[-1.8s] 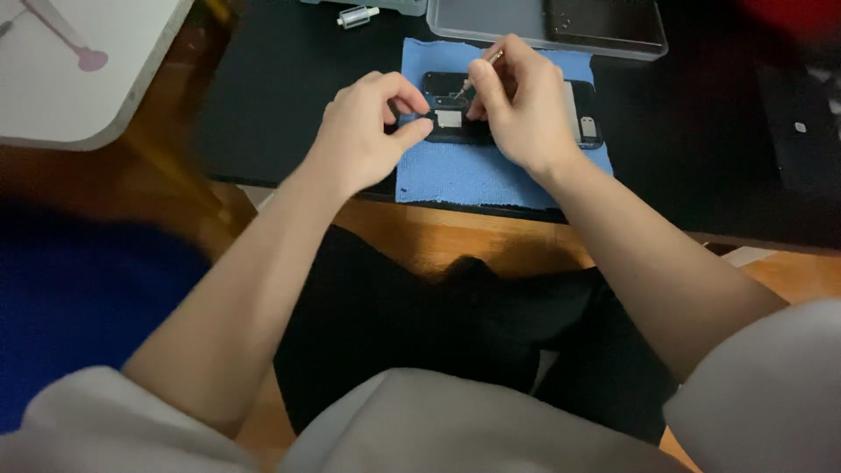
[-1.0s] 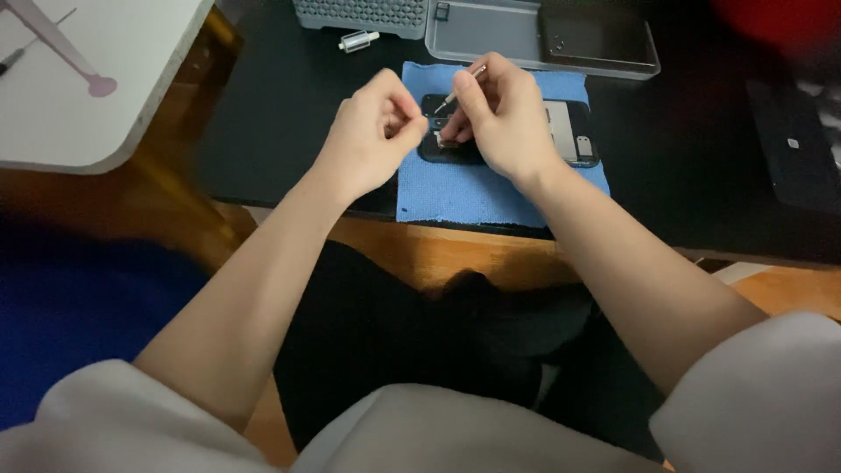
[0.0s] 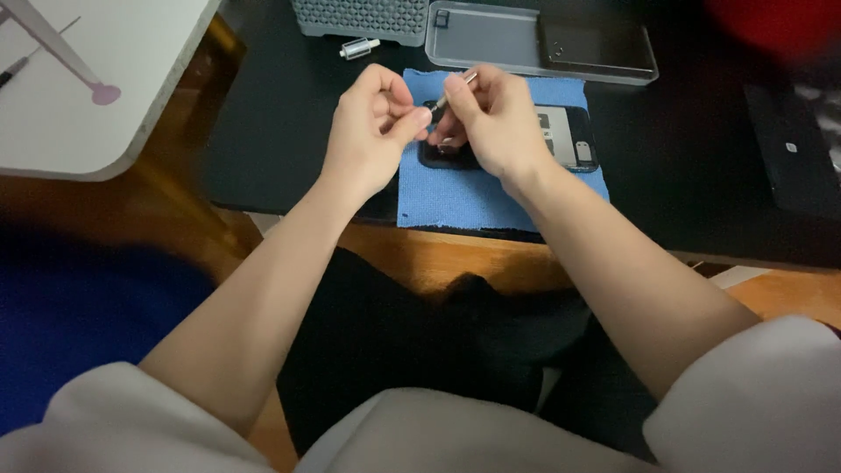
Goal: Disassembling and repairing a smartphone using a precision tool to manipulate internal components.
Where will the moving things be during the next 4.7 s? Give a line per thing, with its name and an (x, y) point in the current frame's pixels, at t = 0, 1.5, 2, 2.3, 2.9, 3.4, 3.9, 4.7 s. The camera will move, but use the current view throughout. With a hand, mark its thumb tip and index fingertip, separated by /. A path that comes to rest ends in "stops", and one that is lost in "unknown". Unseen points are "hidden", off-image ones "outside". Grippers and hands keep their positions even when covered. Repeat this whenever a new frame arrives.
thin silver precision screwdriver: (452, 92) (432, 93) (429, 97) (425, 98) (416, 98) (421, 101) (426, 103) hidden
left hand: (425, 113)/(409, 107) (376, 84)/(408, 86) (373, 88)/(405, 88) (405, 138)/(417, 99) (425, 126)/(424, 78) (442, 142)/(414, 42) (437, 125)/(427, 35) (431, 126)/(421, 48)
right hand: (447, 76)/(449, 102) (423, 106)/(435, 108) (419, 109)/(431, 113) (419, 101)/(443, 123) (422, 115)/(418, 90) (413, 105)/(453, 126) (431, 117)/(436, 114) (405, 102)/(462, 129)

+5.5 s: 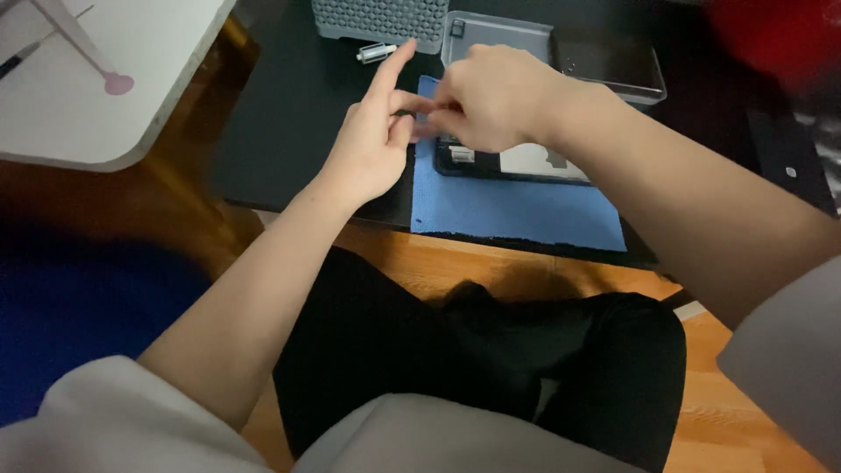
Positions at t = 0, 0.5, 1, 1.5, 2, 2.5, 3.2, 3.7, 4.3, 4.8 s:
thin silver precision screwdriver: hidden hidden (629, 130) (639, 131) (639, 134) (570, 102) (486, 122) (492, 124) (496, 117) (489, 118)
left hand: (409, 116)/(412, 43) (434, 113)/(446, 65) (567, 57)/(560, 60) (562, 60)/(552, 60) (592, 26)/(594, 28) (459, 113)/(462, 105) (452, 137)/(457, 119) (446, 130)/(460, 109) (451, 143)/(463, 111) (460, 149)/(480, 103)
right hand: (437, 113)/(478, 130) (496, 79)/(538, 126) (630, 131)/(630, 140) (638, 130)/(629, 138) (634, 132)/(630, 139) (578, 105)/(573, 110) (481, 122)/(480, 123) (489, 121)/(487, 126) (494, 110)/(486, 115) (480, 112)/(477, 116)

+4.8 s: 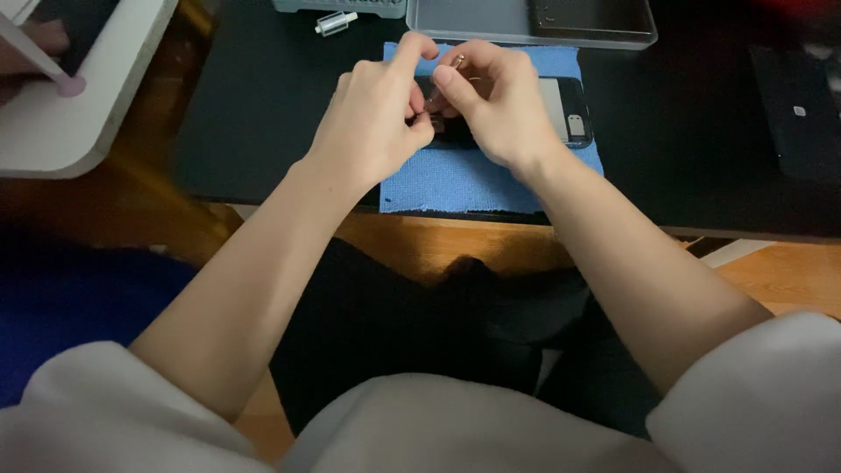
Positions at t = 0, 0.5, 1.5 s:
left hand: (421, 117)/(437, 63) (432, 117)/(444, 55) (433, 119)/(442, 40)

